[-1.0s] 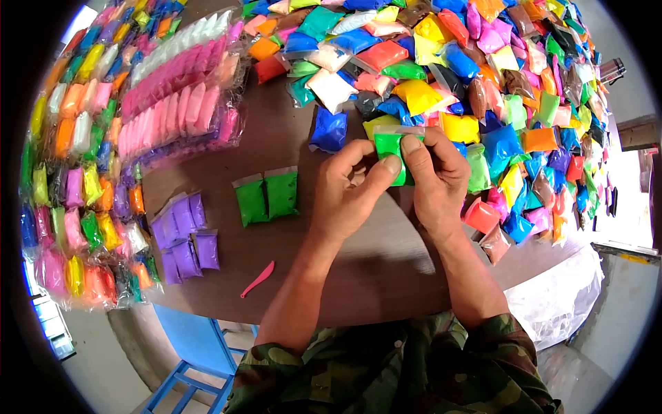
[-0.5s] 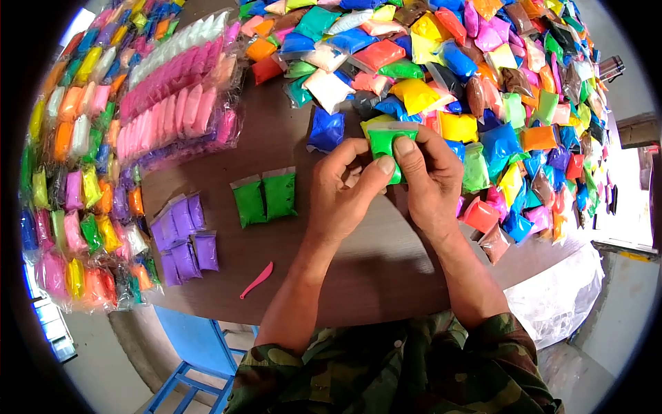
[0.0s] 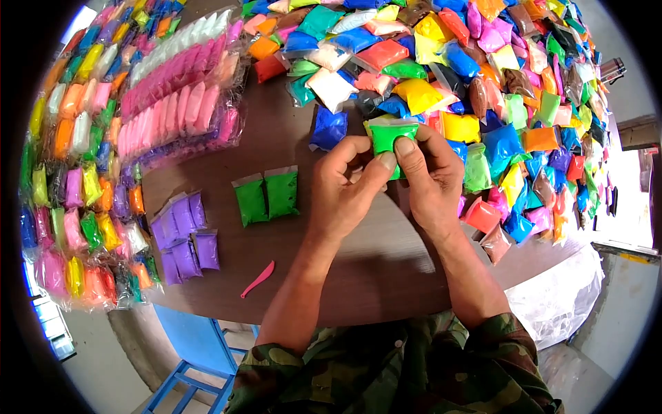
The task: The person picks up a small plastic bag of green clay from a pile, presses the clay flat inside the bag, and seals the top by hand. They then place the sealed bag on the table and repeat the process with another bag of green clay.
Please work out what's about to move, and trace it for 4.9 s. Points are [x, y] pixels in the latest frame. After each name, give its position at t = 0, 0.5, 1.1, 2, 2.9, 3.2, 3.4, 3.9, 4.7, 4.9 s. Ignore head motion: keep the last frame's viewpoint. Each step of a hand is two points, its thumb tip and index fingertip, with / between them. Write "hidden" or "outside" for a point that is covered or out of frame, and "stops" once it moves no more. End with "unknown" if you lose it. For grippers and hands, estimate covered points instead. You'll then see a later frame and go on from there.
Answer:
small bag of green clay: [393, 150] [396, 146] [394, 147] [388, 151] [382, 158] [384, 158] [386, 155] [393, 150] stops
left hand: [390, 156]/[387, 150] [392, 157]/[389, 151] [390, 155]/[390, 156] [380, 153]/[381, 151] [371, 146]/[373, 146] [376, 147]/[377, 147] [384, 153]/[384, 152] [388, 156]/[388, 154] [393, 162]/[390, 160] [395, 162]/[393, 159]
right hand: [402, 141]/[394, 126] [406, 137]/[397, 126] [407, 140]/[394, 130] [396, 146]/[387, 136] [391, 153]/[388, 155] [395, 151]/[390, 153] [395, 148]/[391, 146] [405, 141]/[394, 136] stops

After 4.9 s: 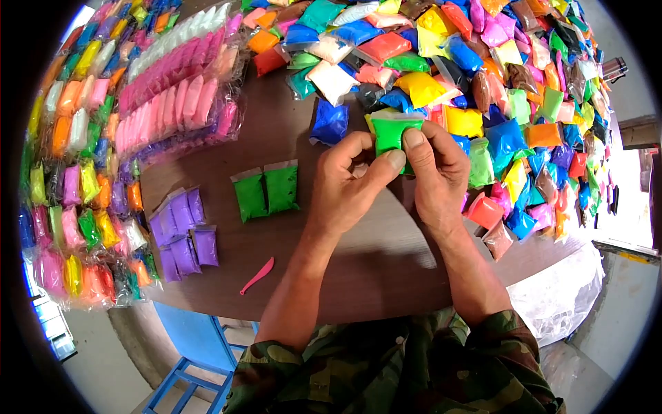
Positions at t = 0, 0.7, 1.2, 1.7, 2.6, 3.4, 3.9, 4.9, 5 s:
small bag of green clay: [396, 144] [387, 150] [382, 151] [383, 153] [388, 157] [384, 149] [389, 146] [398, 144] [401, 143]
left hand: [397, 156]/[396, 153] [386, 148]/[385, 147] [378, 143]/[379, 141] [372, 138]/[374, 137] [382, 140]/[383, 140] [386, 149]/[385, 144] [386, 151]/[385, 147] [394, 157]/[394, 143] [398, 158]/[397, 142]
right hand: [409, 134]/[398, 125] [398, 142]/[393, 142] [393, 145]/[390, 142] [395, 143]/[394, 137] [398, 144]/[396, 138] [396, 142]/[391, 142] [399, 136]/[390, 140] [403, 137]/[397, 126] [407, 135]/[398, 125]

